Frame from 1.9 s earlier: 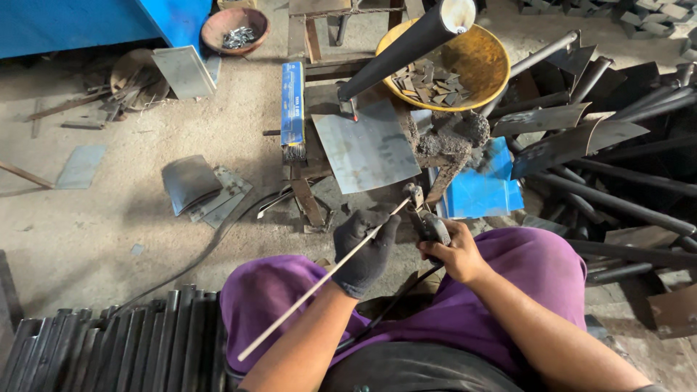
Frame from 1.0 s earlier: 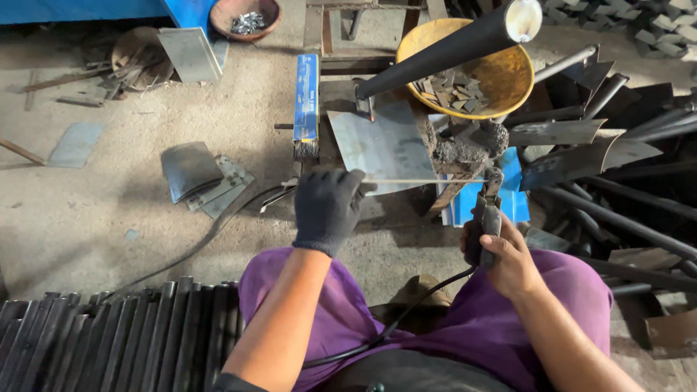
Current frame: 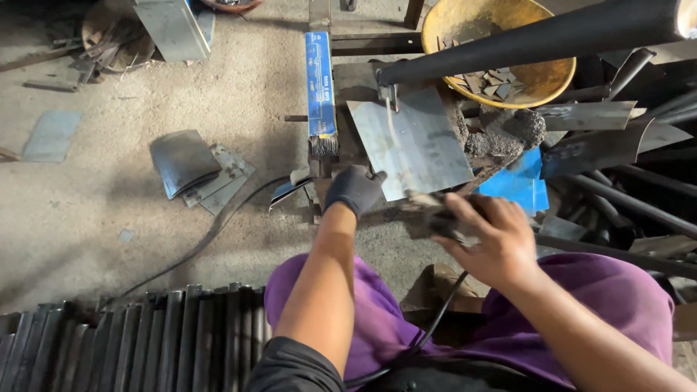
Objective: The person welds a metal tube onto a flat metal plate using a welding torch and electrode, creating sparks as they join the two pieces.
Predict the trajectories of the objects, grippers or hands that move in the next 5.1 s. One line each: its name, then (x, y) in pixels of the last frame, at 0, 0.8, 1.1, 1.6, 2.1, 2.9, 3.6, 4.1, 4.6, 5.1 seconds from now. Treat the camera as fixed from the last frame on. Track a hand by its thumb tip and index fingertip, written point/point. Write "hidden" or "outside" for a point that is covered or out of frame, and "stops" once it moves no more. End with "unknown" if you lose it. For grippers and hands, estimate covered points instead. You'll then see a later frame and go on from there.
welding electrode rod: (395, 147) (402, 126) (383, 143) (384, 140) (382, 144) (379, 144) (382, 146) stops
electrode holder with cable: (449, 218) (439, 179) (419, 199) (418, 199) (416, 200) (418, 206) stops
left hand: (384, 176)/(370, 183) (382, 180)/(371, 183) (382, 183)/(371, 186) (382, 181)/(371, 183) (377, 180)/(370, 182) (385, 181)/(371, 185) (384, 177)/(372, 180) (382, 181)/(374, 182) (384, 181)/(374, 183) (360, 160)/(361, 166)
right hand: (439, 238)/(450, 196) (421, 210)/(448, 157) (416, 226)/(418, 181) (416, 226)/(418, 181) (413, 227)/(415, 182) (414, 231)/(411, 189) stops

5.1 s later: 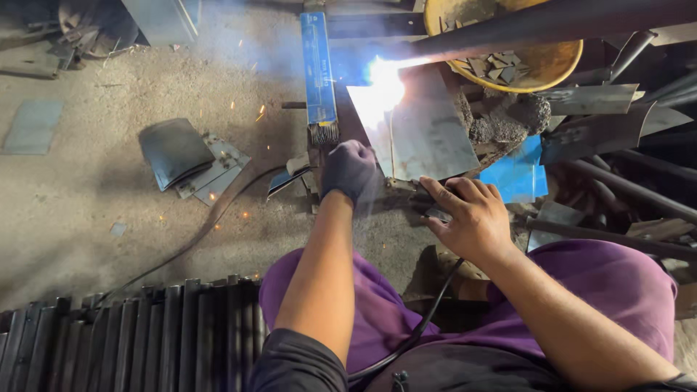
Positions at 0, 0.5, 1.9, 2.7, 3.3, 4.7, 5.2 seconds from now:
welding electrode rod: (391, 135) (394, 132) (391, 132) (388, 123) (387, 122) (396, 132) (533, 99)
electrode holder with cable: (425, 196) (427, 191) (428, 191) (430, 189) (426, 177) (449, 196) (602, 155)
metal tube: (528, 27) (528, 27) (528, 27) (528, 27) (528, 27) (528, 27) (512, 18)
flat metal plate: (413, 123) (413, 123) (413, 123) (413, 123) (413, 123) (413, 123) (429, 134)
left hand: (365, 148)/(365, 154) (319, 111)/(309, 101) (304, 116)/(295, 106) (303, 117)/(296, 108) (298, 115)/(289, 107) (298, 107)/(280, 94) (508, 11)/(512, 3)
right hand: (428, 224)/(423, 179) (429, 220)/(426, 176) (429, 219)/(428, 175) (434, 212)/(430, 174) (427, 201)/(423, 164) (452, 218)/(454, 177) (573, 181)/(596, 145)

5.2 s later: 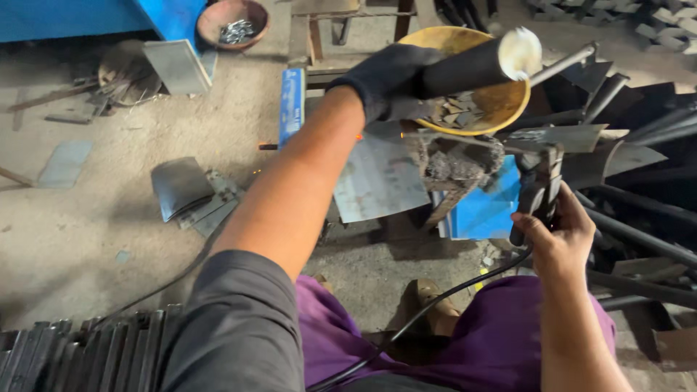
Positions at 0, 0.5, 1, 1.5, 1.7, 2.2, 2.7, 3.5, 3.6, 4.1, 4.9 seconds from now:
welding electrode rod: (477, 142) (569, 104) (475, 152) (433, 163) (425, 168) (430, 163) (419, 164) (421, 156) (419, 160) stops
electrode holder with cable: (539, 193) (621, 210) (574, 225) (504, 217) (482, 218) (484, 211) (481, 217) (487, 212) (485, 215) stops
metal tube: (441, 76) (325, 61) (224, 122) (219, 152) (220, 153) (210, 166) (201, 174) stops
flat metal plate: (378, 172) (425, 153) (368, 64) (379, 75) (387, 76) (382, 91) (369, 101) (367, 101) (367, 103) stops
left hand: (439, 70)/(447, 62) outside (232, 100)/(218, 103) (238, 133)/(218, 130) (247, 132)/(223, 130) (223, 145)/(207, 142) (206, 152)/(186, 151) stops
right hand: (515, 216)/(535, 184) (608, 215)/(618, 193) (535, 246)/(582, 198) (469, 241)/(518, 193) (453, 238)/(496, 193) (448, 232)/(493, 190) (447, 235)/(492, 192) (452, 237)/(502, 192) (452, 236)/(496, 191) (448, 236)/(492, 193) (447, 236)/(490, 192)

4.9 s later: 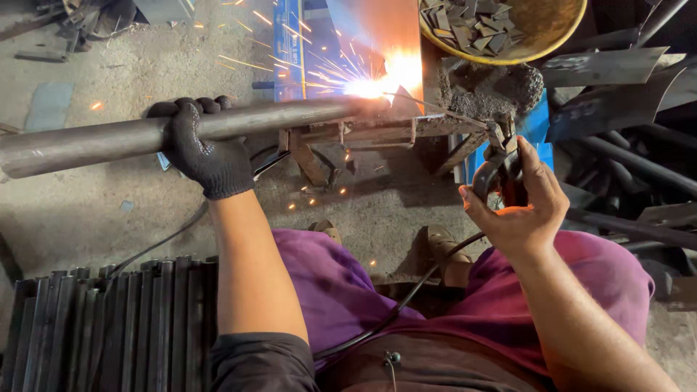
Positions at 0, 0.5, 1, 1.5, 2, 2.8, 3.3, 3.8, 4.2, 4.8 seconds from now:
welding electrode rod: (438, 107) (461, 79) (466, 69) (415, 107) (413, 100) (411, 101) (407, 106) (408, 105) (410, 107) (422, 109)
electrode holder with cable: (506, 166) (539, 148) (574, 130) (471, 142) (469, 140) (466, 143) (461, 144) (465, 144) (466, 145) (470, 149)
metal tube: (191, 130) (193, 129) (482, 209) (482, 218) (481, 226) (480, 220) (484, 220) (485, 223) stops
flat metal plate: (377, 38) (411, 24) (452, 7) (478, 37) (486, 37) (483, 31) (487, 33) (485, 34) stops
left hand: (190, 107)/(170, 107) (214, 100)/(192, 97) (514, 236)/(514, 230) (526, 257)/(517, 254) (521, 256)/(520, 253) (520, 250)/(521, 249) (534, 238)/(546, 230) (525, 248)/(536, 242) stops
right hand: (466, 188)/(520, 135) (490, 173)/(548, 123) (528, 176)/(602, 93) (446, 185)/(483, 114) (449, 184)/(488, 119) (444, 186)/(487, 122) (442, 188)/(481, 124) (448, 190)/(488, 125) stops

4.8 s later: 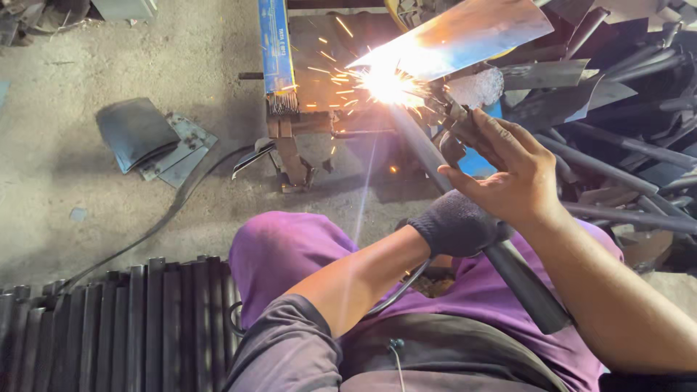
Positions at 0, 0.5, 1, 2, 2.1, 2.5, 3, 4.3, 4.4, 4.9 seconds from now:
welding electrode rod: (419, 94) (674, 31) (580, 277) (582, 287) (582, 288) (681, 158) (457, 72) (413, 82) stops
electrode holder with cable: (462, 127) outside (538, 315) (531, 346) (545, 342) (675, 253) (522, 118) (456, 122) stops
metal tube: (468, 207) (434, 197) (377, 33) (369, 66) (345, 60) (252, 36) (275, 69) (243, 78) (243, 79) (239, 70)
flat metal plate: (457, 38) (411, 13) outside (476, 36) (456, 25) outside outside (407, 20) (405, 21) (393, 21)
left hand: (506, 227)/(515, 217) (444, 206)/(455, 187) (412, 62)/(401, 47) (355, 23)/(339, 7) unknown
right hand: (442, 168)/(479, 107) outside/(682, 173) (542, 315)/(521, 311) (544, 340)/(513, 325) (557, 336)/(526, 321) outside/(661, 268) (492, 174)/(543, 109) (430, 165)/(475, 109) stops

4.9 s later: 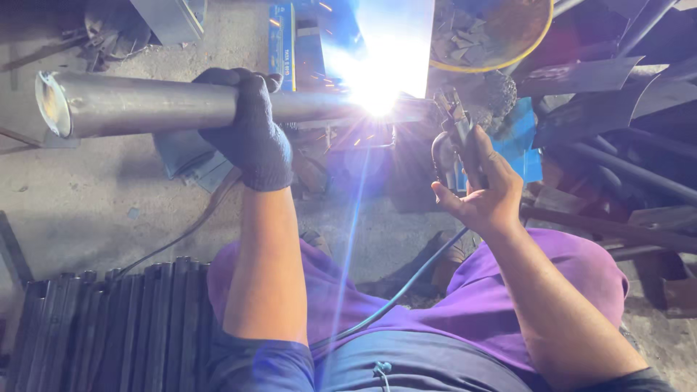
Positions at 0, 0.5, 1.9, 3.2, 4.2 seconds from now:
welding electrode rod: (414, 101) (415, 105) (409, 115) (404, 127) (403, 138)
electrode holder with cable: (461, 145) (457, 151) (447, 163) (437, 180) (432, 191)
metal tube: (223, 106) (230, 78) (238, 49) (260, 31) (280, 33)
flat metal plate: (378, 41) (373, 34) (360, 24) (367, 24) (375, 29)
left hand: (256, 81)/(235, 76) (260, 53)/(252, 57) (266, 19)/(248, 28) outside/(244, 5) outside
right hand: (432, 186)/(481, 129) (430, 190)/(476, 135) (424, 203)/(457, 147) (416, 210)/(445, 166) (410, 215)/(435, 174)

